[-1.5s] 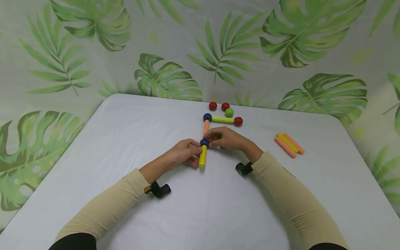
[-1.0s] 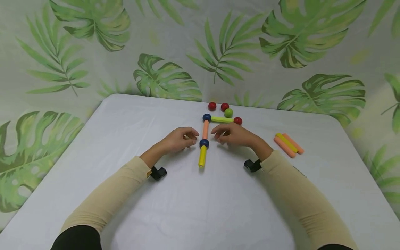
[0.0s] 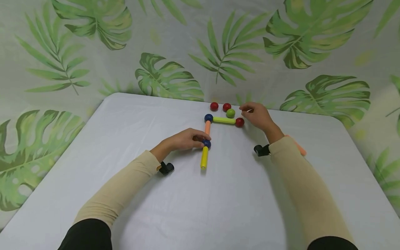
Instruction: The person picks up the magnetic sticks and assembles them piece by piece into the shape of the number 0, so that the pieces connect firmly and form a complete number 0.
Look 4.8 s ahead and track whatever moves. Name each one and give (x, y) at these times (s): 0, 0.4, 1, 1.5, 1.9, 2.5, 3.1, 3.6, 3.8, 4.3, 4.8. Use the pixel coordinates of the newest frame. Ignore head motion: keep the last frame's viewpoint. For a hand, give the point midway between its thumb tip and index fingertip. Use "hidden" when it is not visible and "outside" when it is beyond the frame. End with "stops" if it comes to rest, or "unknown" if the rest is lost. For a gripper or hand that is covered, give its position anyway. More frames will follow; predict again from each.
green magnetic ball: (231, 113) (231, 113) (231, 112) (236, 114) (247, 112) (233, 140) (212, 176) (204, 175) (204, 174) (206, 178) (205, 178)
right hand: (243, 111) (240, 110) (234, 113) (238, 113) (248, 113) (235, 140) (215, 176) (207, 175) (207, 175) (207, 178) (207, 178)

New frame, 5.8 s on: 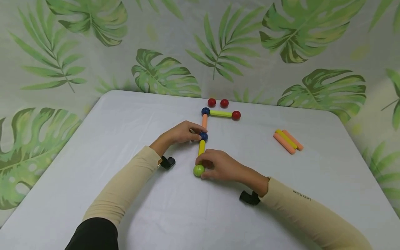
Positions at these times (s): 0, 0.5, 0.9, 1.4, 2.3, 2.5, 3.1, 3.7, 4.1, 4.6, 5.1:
orange magnetic stick: (284, 143) (284, 143) (284, 143) (284, 143) (283, 144) (282, 145) (274, 149) (258, 157) (246, 164) (234, 168) (219, 174)
left hand: (206, 135) (196, 140) (197, 156) (198, 163) (202, 169) stops
right hand: (201, 171) (214, 165) (256, 151) (288, 143) (287, 147) (287, 147) (281, 152) (266, 159) (253, 165) (241, 169) (226, 174)

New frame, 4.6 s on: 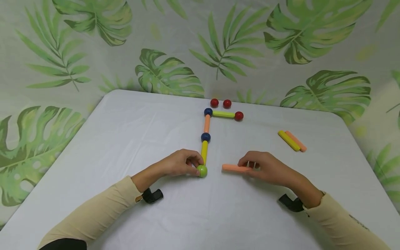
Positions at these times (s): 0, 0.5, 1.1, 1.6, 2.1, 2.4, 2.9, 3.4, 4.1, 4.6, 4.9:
orange magnetic stick: (237, 169) (222, 174) stops
red magnetic ball: (214, 103) (214, 103) (214, 103) (214, 103) (214, 103) (214, 103) (214, 103) (218, 106) (220, 102) (233, 102) (245, 117)
right hand: (244, 169) (229, 174) (227, 175) (227, 175) (236, 128) (231, 109) (221, 101) (219, 107) (220, 102) (231, 104) (242, 119)

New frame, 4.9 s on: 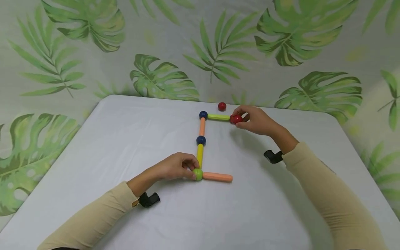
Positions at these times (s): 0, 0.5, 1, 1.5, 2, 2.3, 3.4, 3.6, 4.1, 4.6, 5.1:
red magnetic ball: (238, 119) (254, 154) (256, 166) (253, 171) (249, 176) (246, 178) (239, 179) stops
left hand: (200, 173) (200, 173) (200, 173) (200, 173) (200, 173) (200, 173) (200, 173) (200, 173) (200, 172) (199, 138) (206, 137)
right hand: (237, 121) (255, 155) (257, 165) (255, 171) (250, 177) (247, 177) (240, 179) (240, 180) (240, 180) (242, 159) (251, 143)

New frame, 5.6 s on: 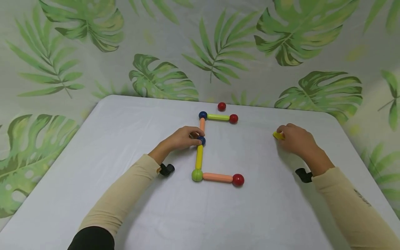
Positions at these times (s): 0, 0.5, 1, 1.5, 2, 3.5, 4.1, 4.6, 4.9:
yellow magnetic stick: (281, 139) (278, 144) (275, 147) (270, 149) (250, 137) (234, 125) (234, 127) (232, 132) (232, 132)
right hand: (280, 136) (280, 143) (275, 144) (266, 144) (250, 131) (237, 120) (237, 122) (240, 122) (241, 120)

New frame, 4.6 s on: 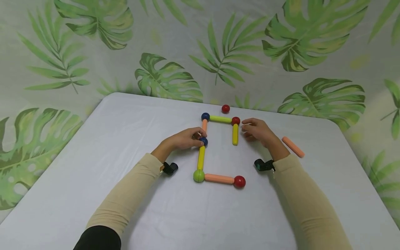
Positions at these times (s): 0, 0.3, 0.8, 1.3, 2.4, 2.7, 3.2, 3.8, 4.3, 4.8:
red magnetic ball: (226, 109) (226, 109) (226, 109) (226, 109) (242, 113) (247, 114) (251, 118) (254, 121) (250, 139) (241, 149)
right hand: (244, 125) (244, 123) (239, 111) (231, 110) (242, 111) (246, 113) (250, 118) (254, 123) (250, 140) (241, 150)

